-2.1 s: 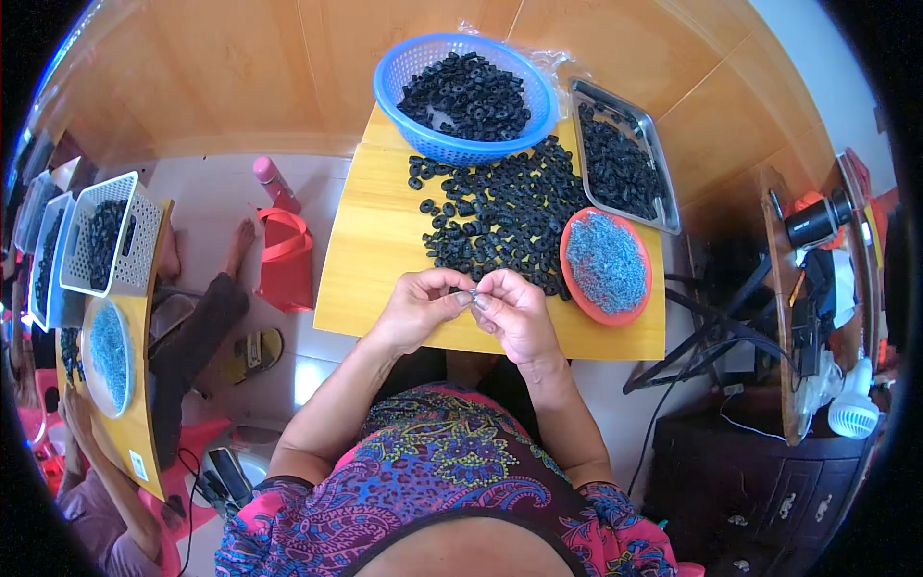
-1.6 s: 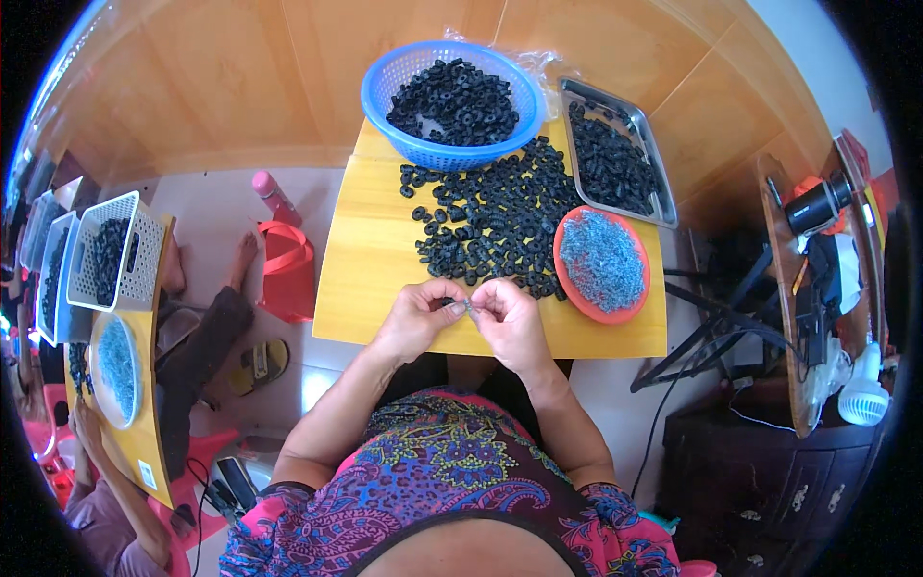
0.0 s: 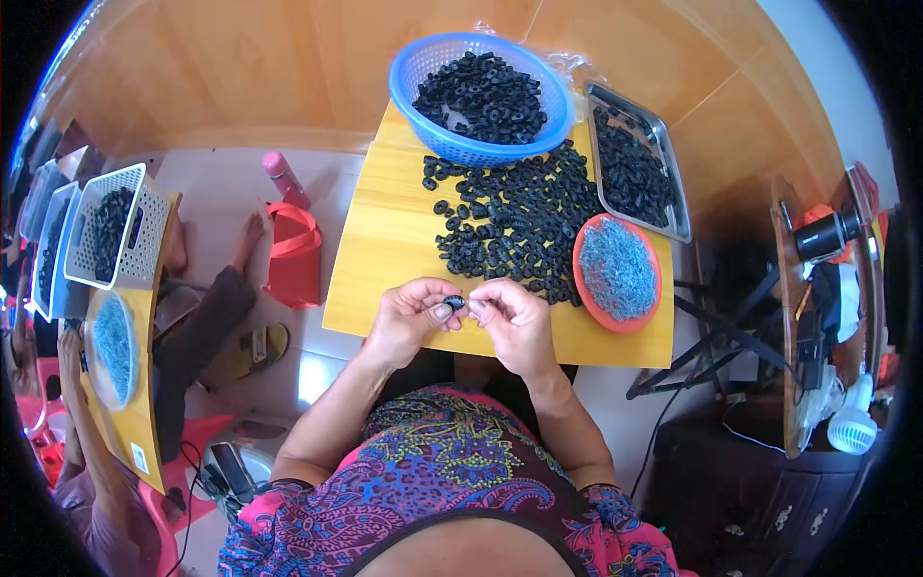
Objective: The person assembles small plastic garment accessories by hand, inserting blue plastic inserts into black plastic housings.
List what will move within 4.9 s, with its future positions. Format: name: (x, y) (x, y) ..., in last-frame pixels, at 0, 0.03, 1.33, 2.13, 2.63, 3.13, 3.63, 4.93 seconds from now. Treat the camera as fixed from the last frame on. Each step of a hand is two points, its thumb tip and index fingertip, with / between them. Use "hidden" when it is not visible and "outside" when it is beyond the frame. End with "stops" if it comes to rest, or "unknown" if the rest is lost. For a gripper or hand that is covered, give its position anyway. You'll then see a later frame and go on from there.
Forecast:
black oval plastic housing: (453, 303) (452, 302) (429, 296) (409, 284) (447, 291) (453, 299) (456, 304) hidden
left hand: (449, 306)/(457, 292) (448, 306)/(457, 292) (420, 300)/(425, 288) (401, 287)/(407, 272) (436, 291)/(446, 278) (455, 302)/(459, 292) (453, 309)/(457, 299) (429, 275)/(428, 260)
right hand: (474, 304)/(473, 299) (474, 306)/(473, 300) (449, 308)/(447, 302) (460, 260)/(453, 254) (463, 297)/(461, 291) (466, 303)/(470, 301) (466, 312)/(467, 301) (531, 312)/(533, 302)

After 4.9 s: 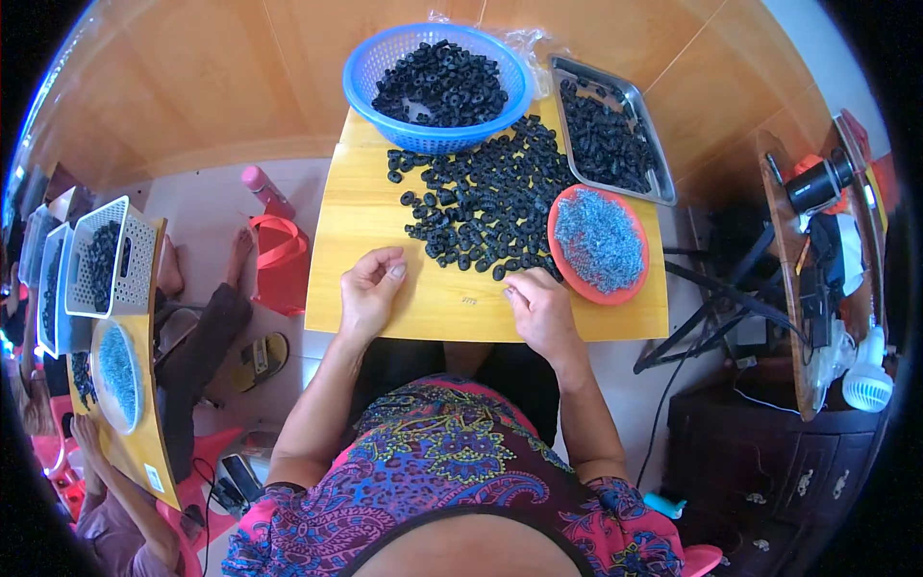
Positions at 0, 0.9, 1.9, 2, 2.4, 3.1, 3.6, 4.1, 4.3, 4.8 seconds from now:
black oval plastic housing: hidden hidden (427, 284) (426, 283) (424, 271) (415, 267) (417, 269) (418, 270) (421, 273) (421, 279)
small black plastic plunger: hidden hidden hidden hidden hidden (444, 253) (428, 266) (427, 268) (433, 271) hidden
small bluish metal spring: (469, 300) (476, 294) (432, 287) (432, 286) hidden hidden hidden hidden hidden hidden
left hand: (403, 268)/(402, 253) (433, 223)/(439, 214) (429, 288)/(436, 279) (429, 288)/(435, 278) (425, 278)/(427, 267) (415, 271)/(419, 263) (414, 272)/(422, 259) (416, 271)/(420, 263) (422, 276)/(425, 270) (420, 279)/(424, 274)
right hand: (509, 293)/(510, 283) (481, 300)/(484, 295) (438, 287)/(439, 278) (435, 287)/(437, 277) (440, 234)/(432, 224) (448, 249)/(447, 246) (433, 268)/(428, 261) (432, 273)/(432, 270) stops

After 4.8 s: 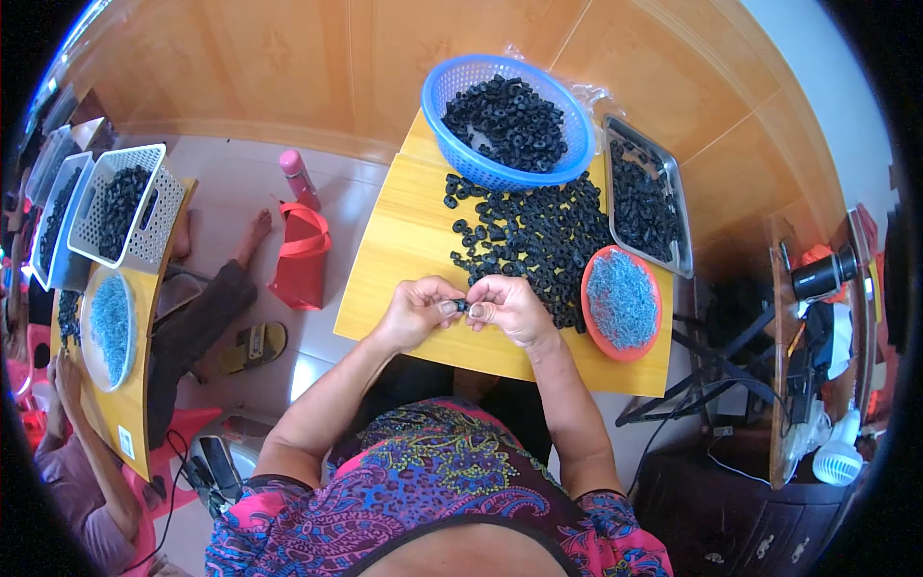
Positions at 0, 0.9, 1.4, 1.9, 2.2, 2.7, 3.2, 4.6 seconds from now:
black oval plastic housing: hidden hidden hidden hidden (448, 241) (450, 282) (452, 286) (441, 276)
left hand: (458, 306)/(463, 302) (453, 297)/(457, 277) (445, 293)/(450, 273) (452, 229)/(456, 218) (448, 251)/(448, 244) (450, 291)/(449, 280) (453, 292)/(453, 284) (438, 281)/(441, 269)
right hand: (470, 308)/(471, 304) (655, 244)/(652, 240) (628, 322)/(625, 307) (627, 317)/(627, 307) (630, 316)/(631, 309) (619, 316)/(621, 308) (582, 312)/(582, 309) (474, 295)/(475, 288)

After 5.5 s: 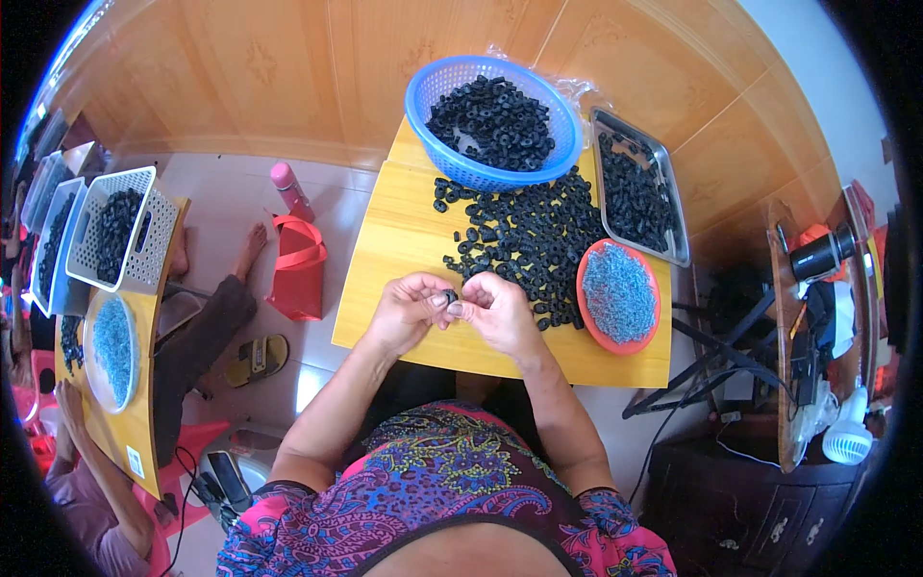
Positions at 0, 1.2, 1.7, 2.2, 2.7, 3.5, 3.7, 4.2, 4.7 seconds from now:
left hand: (443, 297)/(447, 289) (435, 282)/(441, 271) (445, 291)/(449, 281) (448, 295)/(453, 289) (456, 299)/(462, 289) (462, 304)/(464, 284) (472, 308)/(474, 290) (496, 322)/(506, 311) (498, 316)/(498, 323)
right hand: (455, 305)/(463, 297) (463, 282)/(460, 275) (458, 292)/(458, 291) (462, 296)/(460, 290) (463, 298)/(463, 288) (528, 321)/(528, 312) (523, 323)/(522, 316) (520, 321)/(519, 318) (508, 320)/(508, 320)

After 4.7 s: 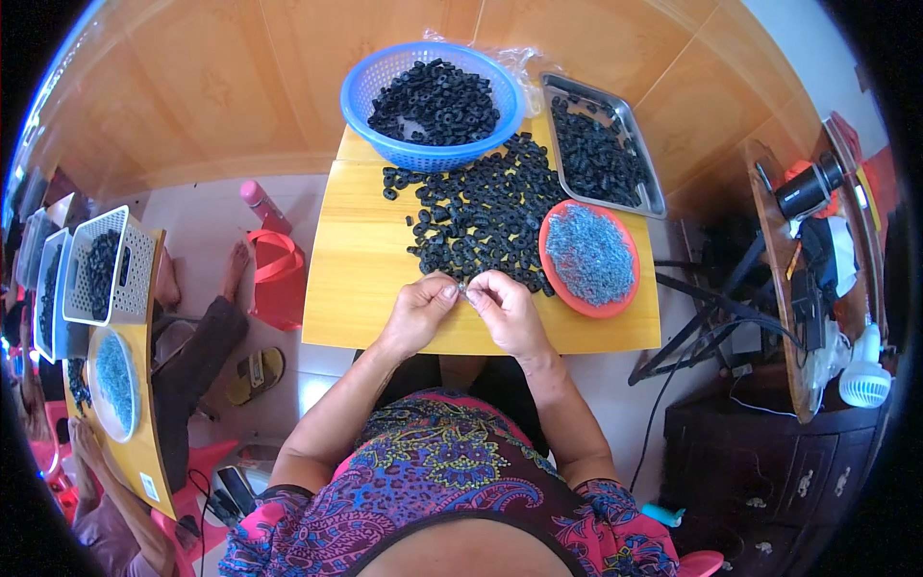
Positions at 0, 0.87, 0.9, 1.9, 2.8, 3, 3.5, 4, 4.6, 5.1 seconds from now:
left hand: (460, 293)/(462, 300) (458, 302)/(459, 295) (459, 303)/(460, 296) (463, 316)/(463, 309) (452, 292)/(453, 302) (451, 292)/(450, 302) (442, 281)/(445, 289) (449, 290)/(438, 294) (432, 255)/(443, 244) (456, 261)/(454, 255)
right hand: (469, 295)/(469, 295) (483, 302)/(480, 297) (482, 301)/(479, 295) (469, 297)/(470, 308) (467, 291)/(468, 300) (477, 285)/(480, 288) (483, 294)/(487, 280) (489, 302)/(490, 296) (493, 308)/(493, 302) (484, 311)/(485, 306)

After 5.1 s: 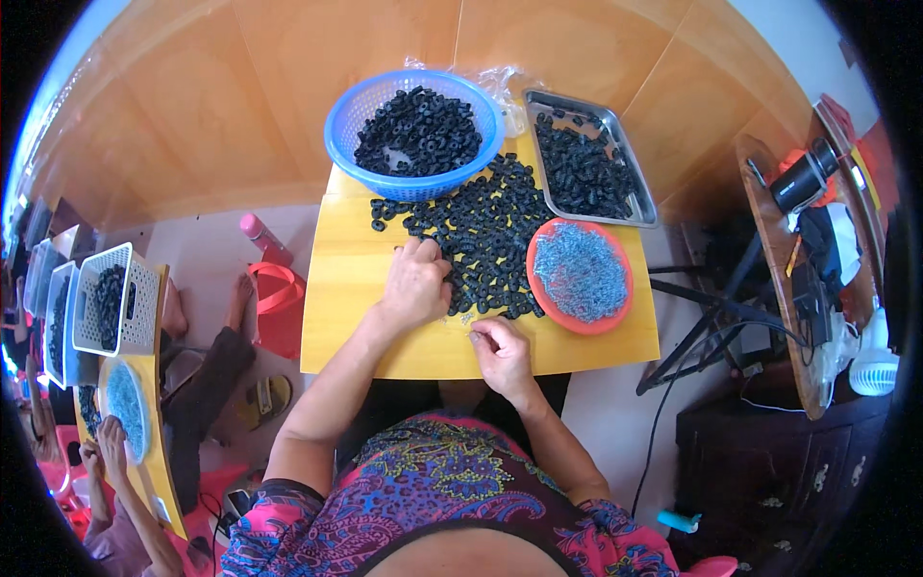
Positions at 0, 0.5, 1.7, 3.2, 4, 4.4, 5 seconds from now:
black oval plastic housing: hidden hidden (417, 331) (416, 310) (419, 313) (522, 199) hidden
left hand: (445, 287)/(444, 281) (455, 294)/(454, 290) (412, 333)/(413, 322) (409, 313)/(415, 302) (419, 319)/(424, 310) (408, 310)/(410, 288) (418, 327)/(418, 319)
right hand: (476, 334)/(476, 329) (474, 333)/(475, 328) (425, 337)/(423, 316) (428, 311)/(428, 310) (422, 318)/(427, 314) (535, 209)/(535, 203) (492, 330)/(490, 320)

